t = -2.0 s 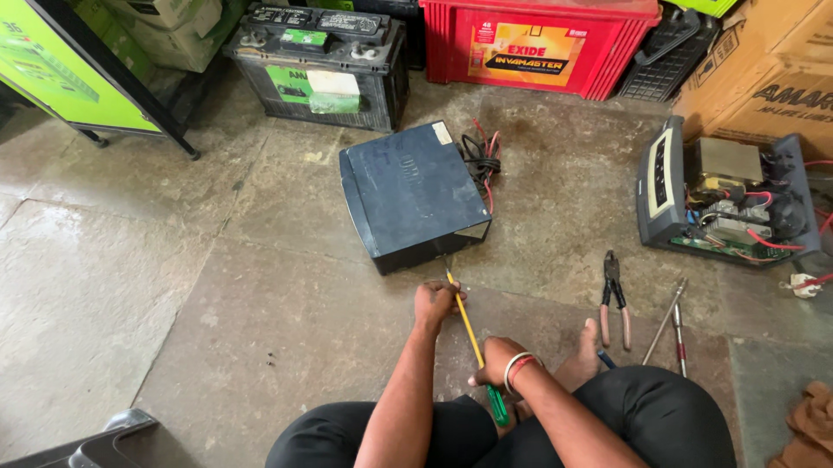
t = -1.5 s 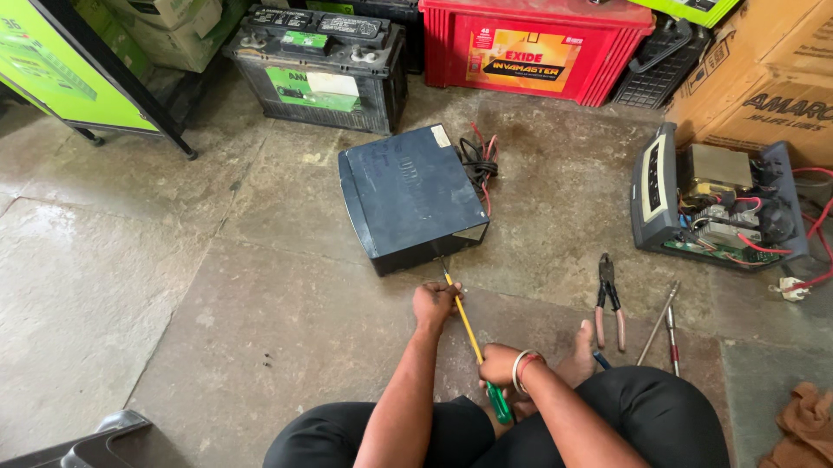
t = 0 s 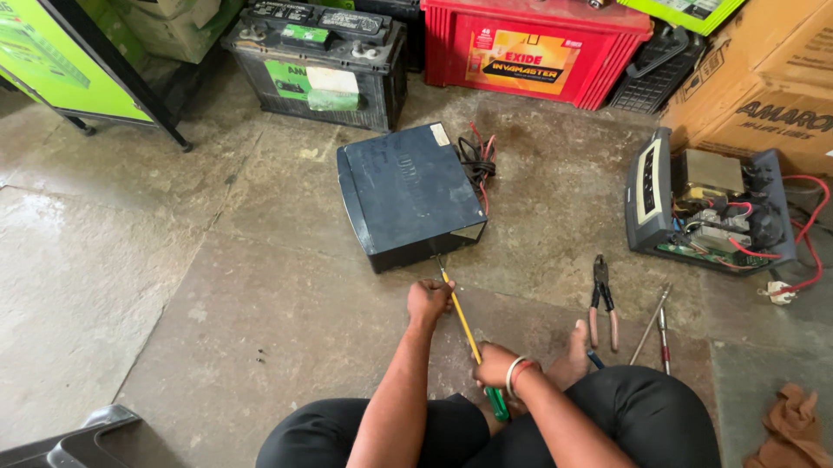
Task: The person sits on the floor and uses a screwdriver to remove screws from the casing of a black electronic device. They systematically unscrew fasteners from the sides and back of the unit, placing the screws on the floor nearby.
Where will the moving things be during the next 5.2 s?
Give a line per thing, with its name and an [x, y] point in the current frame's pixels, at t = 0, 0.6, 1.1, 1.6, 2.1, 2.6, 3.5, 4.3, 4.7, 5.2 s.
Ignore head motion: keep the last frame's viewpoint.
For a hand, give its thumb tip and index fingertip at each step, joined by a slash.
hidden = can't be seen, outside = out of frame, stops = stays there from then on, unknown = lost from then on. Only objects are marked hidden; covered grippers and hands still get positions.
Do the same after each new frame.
yellow screwdriver with green handle: [472, 344] [467, 341] [471, 340] [466, 348] [464, 359] [465, 358] [459, 361] stops
black inverter with attached cables: [411, 195] [411, 195] [411, 195] [411, 195] [411, 195] [411, 195] [420, 195] [395, 208] [353, 216] [363, 201]
left hand: [453, 283]/[449, 295] [444, 282]/[446, 278] [439, 260]/[441, 259] [437, 261]/[435, 266] [255, 330]/[257, 329] [299, 268]/[292, 266] [443, 229]/[426, 202] [455, 269]/[437, 221] [373, 296]/[332, 274] [359, 285]/[304, 245]
right hand: [473, 371]/[473, 360] [461, 353]/[470, 362] [463, 356]/[482, 346] [456, 365]/[478, 363] [451, 372]/[471, 369] [459, 371]/[472, 362] [460, 369]/[459, 363] [465, 378]/[460, 371] [458, 375]/[461, 373] [448, 374]/[456, 369]

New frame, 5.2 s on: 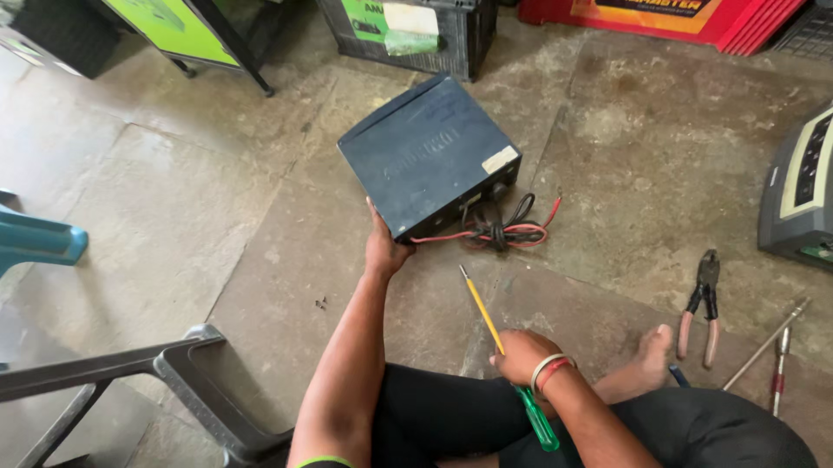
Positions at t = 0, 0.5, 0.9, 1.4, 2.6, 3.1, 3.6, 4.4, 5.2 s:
yellow screwdriver with green handle: [504, 354] [493, 307] [486, 318] stops
black inverter with attached cables: [429, 157] [443, 146] stops
left hand: [414, 248]/[363, 200] [409, 243]/[420, 244] [443, 249]/[448, 254] [433, 246]/[432, 238] [433, 244]/[436, 242] [440, 244]/[440, 243] [441, 244]/[437, 255] [445, 247]/[444, 257] [446, 250]/[448, 257]
right hand: [492, 359]/[502, 355] [490, 317]/[499, 319] [481, 327]/[479, 328] [487, 341]/[485, 318] [497, 357]/[497, 343] [493, 354]/[499, 336] [489, 358]/[499, 342] [483, 338]/[501, 338] [481, 334]/[493, 328]

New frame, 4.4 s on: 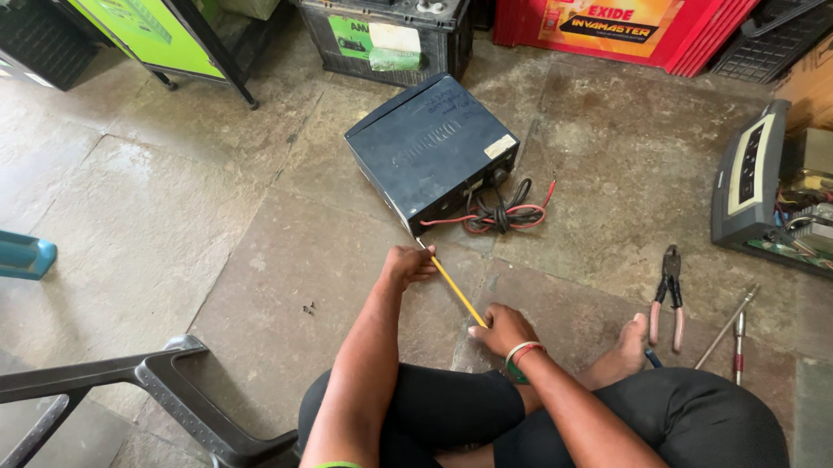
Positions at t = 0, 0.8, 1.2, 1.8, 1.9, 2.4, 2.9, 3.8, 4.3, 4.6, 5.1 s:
left hand: [433, 247]/[432, 258] [434, 250]/[436, 257] [423, 242]/[430, 241] [418, 241]/[421, 247] [414, 246]/[417, 251] [281, 291]/[277, 291] [389, 250]/[391, 250] [425, 240]/[419, 232] [425, 237]/[428, 238] [431, 244]/[431, 251] [436, 254]/[442, 254]
right hand: [473, 330]/[490, 330] [471, 326]/[482, 320] [476, 319]/[477, 323] [468, 322]/[478, 309] [471, 322]/[480, 312] [477, 321]/[483, 323] [479, 310]/[479, 311] [474, 312]/[467, 316] [470, 306]/[448, 303] [472, 316]/[472, 295] [476, 307]/[465, 314]

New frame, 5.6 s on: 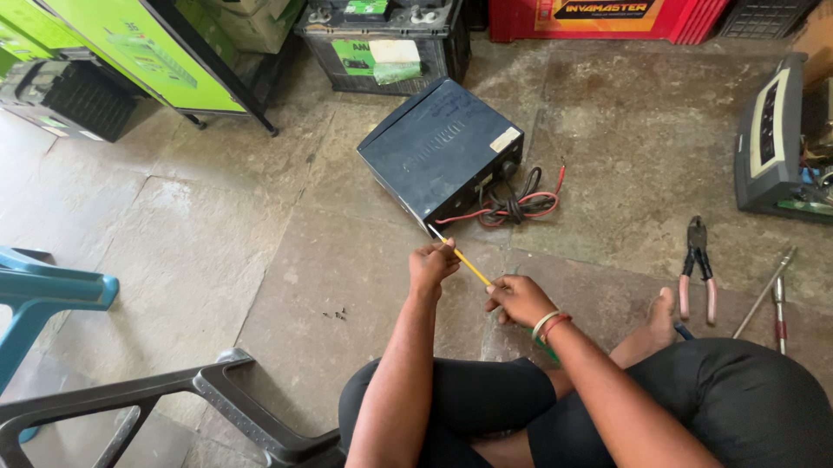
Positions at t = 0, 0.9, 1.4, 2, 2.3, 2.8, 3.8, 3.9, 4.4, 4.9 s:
left hand: [451, 239]/[454, 246] [441, 233]/[448, 237] [438, 232]/[449, 229] [435, 230]/[434, 224] [435, 230]/[431, 222] [436, 229]/[432, 224] [430, 223]/[439, 223] [427, 222]/[436, 223] [417, 227]/[425, 232] [306, 321]/[302, 317]
right hand: [492, 290]/[488, 294] [494, 288]/[487, 297] [494, 291]/[489, 302] [492, 296]/[496, 302] [492, 296]/[497, 301] [500, 288]/[494, 297] [492, 292]/[504, 285] [495, 287]/[504, 281] [496, 300]/[505, 292] [486, 304]/[493, 296]

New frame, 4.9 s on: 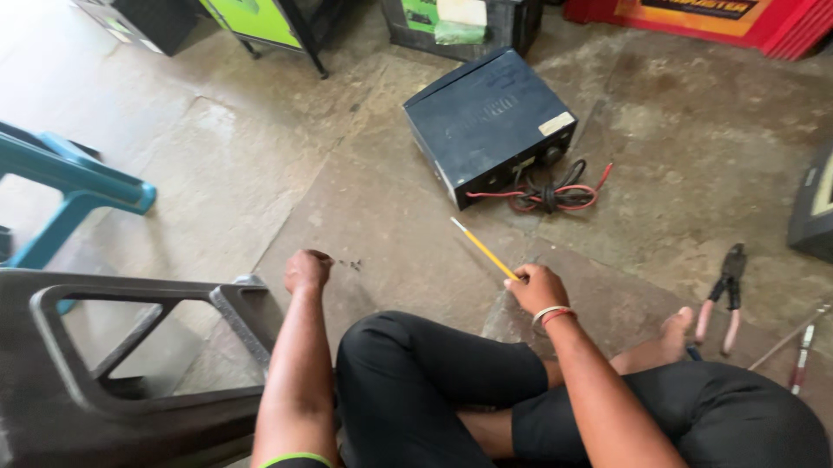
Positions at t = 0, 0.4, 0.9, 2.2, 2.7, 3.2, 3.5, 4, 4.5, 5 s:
yellow screwdriver with green handle: [513, 276] [517, 283] [518, 302] [636, 338] [601, 289] [549, 294] stops
black inverter with attached cables: [489, 126] [489, 126] [506, 125] [482, 150] [474, 147] stops
left hand: [331, 261]/[327, 256] [346, 243]/[334, 239] [580, 164]/[588, 146] [540, 276]/[563, 273] [532, 216]/[543, 225] [553, 236]/[553, 205] [554, 234]/[544, 199] [554, 234]/[541, 197] [553, 229]/[539, 197] [553, 226]/[547, 237]
right hand: [507, 282]/[516, 276] [508, 286]/[518, 284] [505, 299]/[515, 302] [621, 339]/[625, 340] [597, 291]/[598, 299] [549, 292]/[541, 289] [552, 291]/[544, 288] [556, 292]/[549, 288] [557, 339]/[551, 317] [542, 341]/[563, 330]

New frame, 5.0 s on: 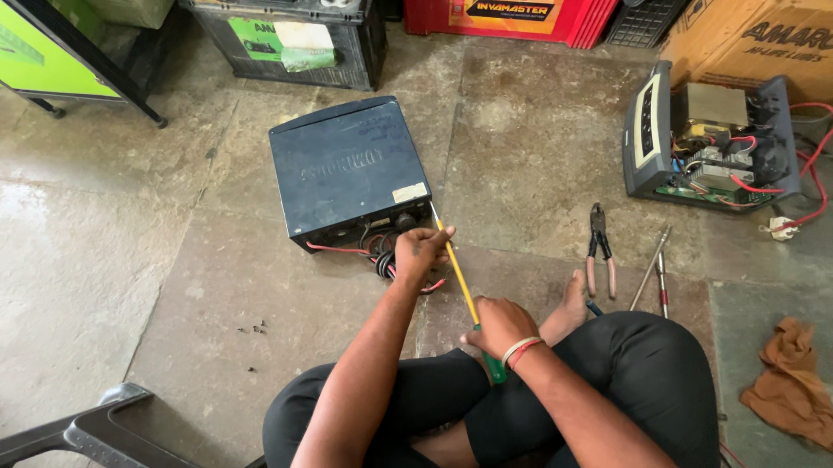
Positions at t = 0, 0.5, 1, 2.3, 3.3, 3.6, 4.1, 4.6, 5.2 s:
yellow screwdriver with green handle: [466, 291] [459, 294] [462, 294] [459, 299] [459, 311] [460, 311] [426, 310] [414, 300] [414, 297]
left hand: [448, 230]/[446, 241] [456, 231]/[455, 242] [447, 226]/[451, 235] [429, 205]/[434, 209] [241, 331]/[240, 330] [242, 335]/[237, 335] [350, 254]/[350, 263] [392, 247]/[383, 235] [392, 245]/[383, 232]
right hand: [468, 339]/[483, 322] [455, 311]/[474, 311] [457, 309]/[469, 309] [449, 314]/[464, 288] [451, 326]/[462, 316] [451, 325]/[462, 313] [423, 322]/[422, 311] [409, 305]/[402, 299] [411, 302]/[403, 295]

